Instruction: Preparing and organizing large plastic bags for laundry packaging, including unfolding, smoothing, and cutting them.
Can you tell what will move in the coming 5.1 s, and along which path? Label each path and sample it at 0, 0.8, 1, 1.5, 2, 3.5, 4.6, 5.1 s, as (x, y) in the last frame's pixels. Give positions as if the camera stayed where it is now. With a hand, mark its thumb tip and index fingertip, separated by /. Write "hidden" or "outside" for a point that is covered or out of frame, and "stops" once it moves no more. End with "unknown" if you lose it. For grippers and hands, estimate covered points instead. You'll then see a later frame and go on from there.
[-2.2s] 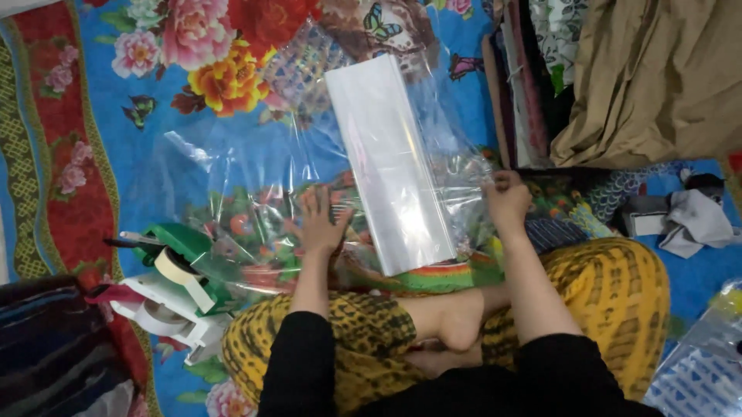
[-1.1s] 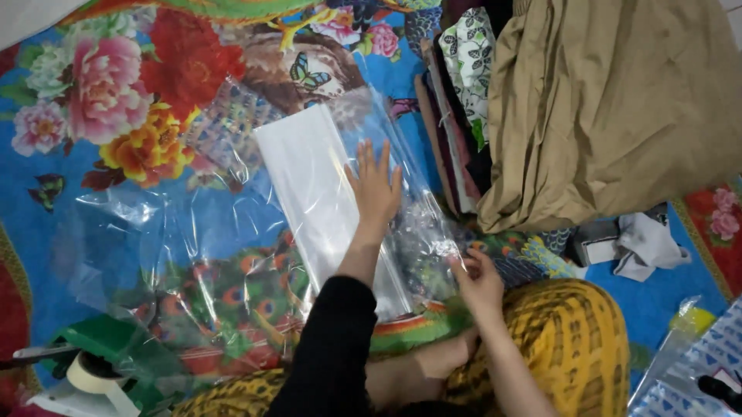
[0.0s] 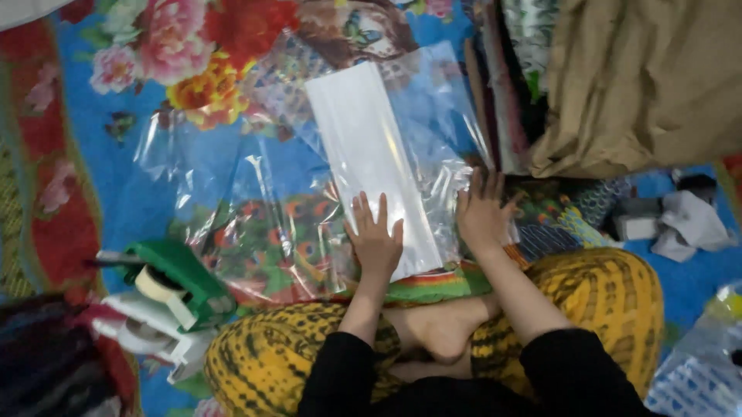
large clear plastic bag: (313, 191) (304, 206) (304, 206) (304, 206) (304, 206) (310, 186) (316, 192) (310, 195)
pink utility knife: (95, 313) (95, 313) (84, 320) (83, 338) (355, 233) (549, 291) (546, 275) (543, 266)
left hand: (399, 219)/(382, 196) (127, 322)/(119, 310) (111, 334)/(99, 325) (58, 374)/(77, 348) (349, 258)/(347, 246) (506, 233)/(511, 239) (512, 231)/(513, 229) (504, 231)/(495, 228)
right hand: (461, 191)/(475, 170) (173, 311)/(163, 310) (101, 332)/(87, 319) (57, 348)/(66, 340) (367, 270)/(363, 244) (550, 314)/(556, 303) (547, 294)/(556, 278) (541, 284)/(549, 266)

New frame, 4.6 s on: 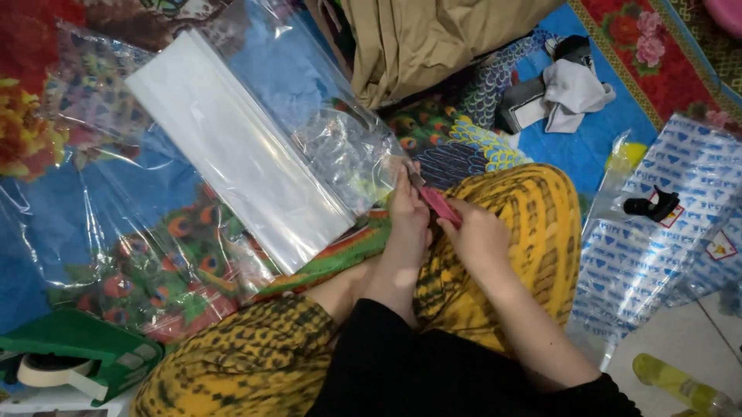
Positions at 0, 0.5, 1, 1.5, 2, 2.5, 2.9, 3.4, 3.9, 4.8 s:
large clear plastic bag: (197, 203) (195, 208) (189, 210) (190, 206) (184, 204) (179, 209) (177, 209) (180, 209) (175, 205) (171, 221)
pink utility knife: (438, 204) (428, 198) (407, 184) (374, 152) (348, 121) (318, 75) (289, 45) outside (242, 89) (219, 282)
left hand: (403, 168)/(408, 165) (396, 170)/(392, 170) (389, 174)/(382, 171) (377, 184)/(377, 182) (376, 193)/(376, 192) (374, 195)/(371, 196) (365, 198)/(364, 198) (370, 208)/(367, 205) (371, 209)/(367, 206) (218, 281)/(251, 278)
right hand: (441, 224)/(446, 203) (428, 217)/(431, 196) (409, 204)/(413, 184) (376, 169)/(381, 148) (352, 135)/(356, 109) (332, 93)/(328, 65) (308, 62)/(297, 42) (287, 9)/outside (229, 19)/(246, 30) (168, 261)/(196, 298)

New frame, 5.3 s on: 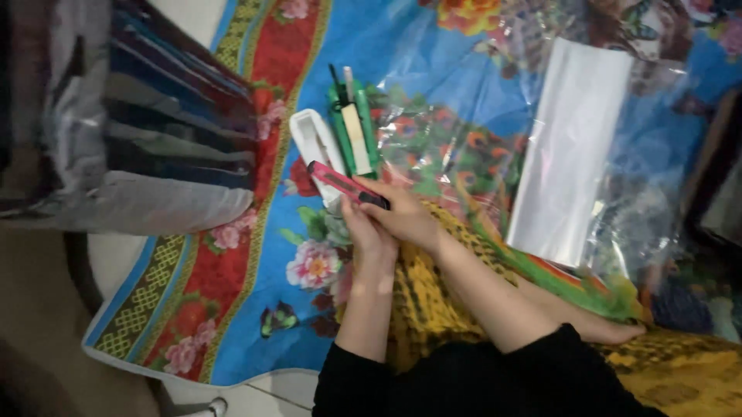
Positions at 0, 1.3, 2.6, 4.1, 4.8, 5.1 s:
large clear plastic bag: (504, 139) (507, 130) (516, 126) (535, 111) stops
folded stack of whitish plastic bags: (570, 153) (570, 153) (570, 153) (600, 187) (594, 191) (591, 187)
pink utility knife: (347, 185) (297, 113) stops
left hand: (340, 192)/(364, 178) (591, 250)/(583, 220) (543, 213)/(537, 188) (575, 208)/(591, 200) (584, 159)/(588, 138) (584, 197)/(567, 198)
right hand: (356, 203)/(354, 175) (605, 226)/(605, 224) (594, 214)/(590, 204) (609, 211)/(620, 211) (659, 224)/(662, 215) (624, 235)/(632, 230)

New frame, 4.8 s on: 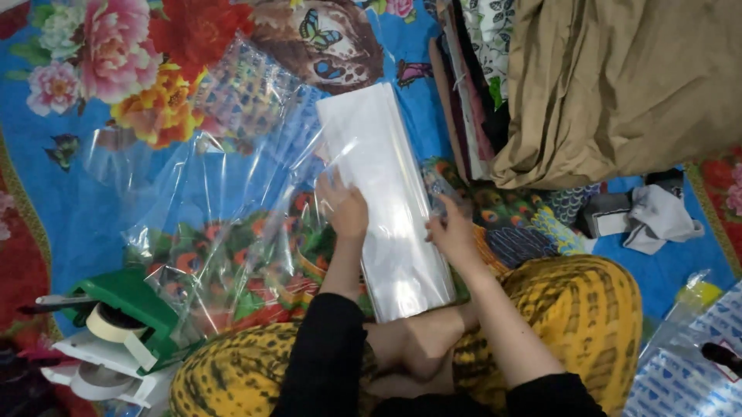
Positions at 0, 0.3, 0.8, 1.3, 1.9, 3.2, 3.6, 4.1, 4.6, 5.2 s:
folded stack of whitish plastic bags: (385, 202) (381, 200) (378, 198) (414, 204) (441, 226) (432, 278) (421, 280) (400, 292) (391, 274) (361, 233)
blue-patterned plastic packaging sleeve: (301, 127) (301, 127) (301, 127) (301, 127) (269, 128) (275, 144) (332, 189) (327, 200) (328, 183) (324, 209)
left hand: (352, 186)/(340, 169) (365, 230)/(358, 234) (376, 229)/(382, 235) (393, 249)/(396, 231) (357, 221)/(349, 204) (350, 184)/(348, 174) (417, 251)/(412, 249) (374, 254)/(330, 253) (358, 256)/(352, 253) (362, 258)/(354, 253)
right hand: (430, 218)/(433, 201) (426, 229)/(432, 218) (375, 265)/(389, 224) (421, 255)/(433, 219) (457, 281)/(465, 236) (502, 376)/(493, 323) (439, 330)/(442, 285) (419, 332)/(443, 296) (433, 333)/(448, 296) (420, 300)/(419, 298)

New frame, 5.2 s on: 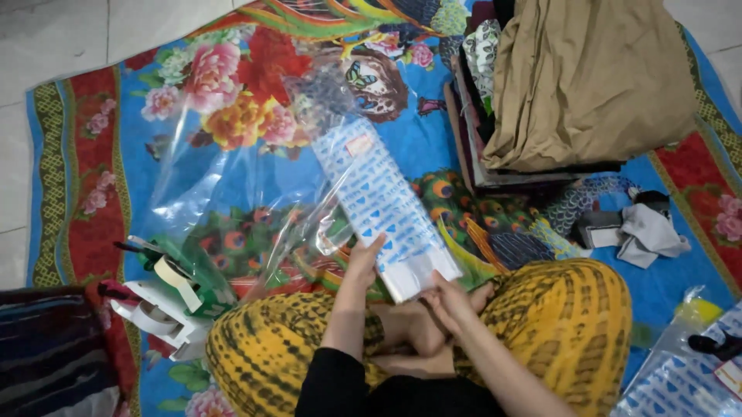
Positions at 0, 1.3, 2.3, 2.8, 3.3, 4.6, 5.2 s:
large clear plastic bag: (249, 197) (249, 197) (249, 197) (249, 197) (249, 197) (292, 216) (360, 210)
folded stack of whitish plastic bags: (386, 214) (373, 215) outside outside outside hidden hidden
blue-patterned plastic packaging sleeve: (363, 168) (373, 215) outside outside outside hidden hidden
left hand: (385, 231)/(379, 233) (372, 261)/(362, 263) outside/(732, 385) outside outside (380, 249)/(382, 244) (392, 274)/(377, 245)
right hand: (431, 265)/(431, 268) (410, 252)/(407, 234) outside outside outside (398, 219)/(397, 214) (425, 216)/(423, 226)

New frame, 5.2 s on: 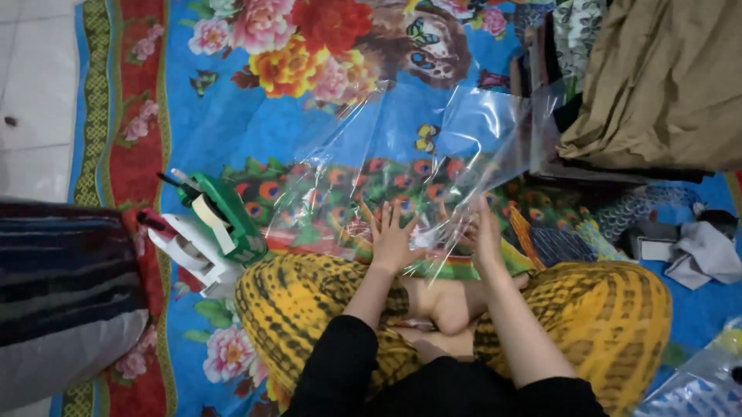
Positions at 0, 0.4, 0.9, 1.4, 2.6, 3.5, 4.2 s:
large clear plastic bag: (412, 180) (410, 180) (399, 176) (375, 182) (391, 191) (404, 190) (420, 190)
left hand: (430, 250)/(418, 219) (436, 252)/(416, 216) (373, 208)/(357, 195) (471, 229)/(470, 216) (470, 238)/(467, 229) (474, 240)/(472, 232) (475, 231)/(472, 224)
right hand: (478, 196)/(470, 206) (482, 208)/(486, 209) (515, 216)/(513, 213) (489, 219)/(490, 219) (481, 220)/(483, 226) (470, 225)/(475, 221) (475, 226)/(482, 220)

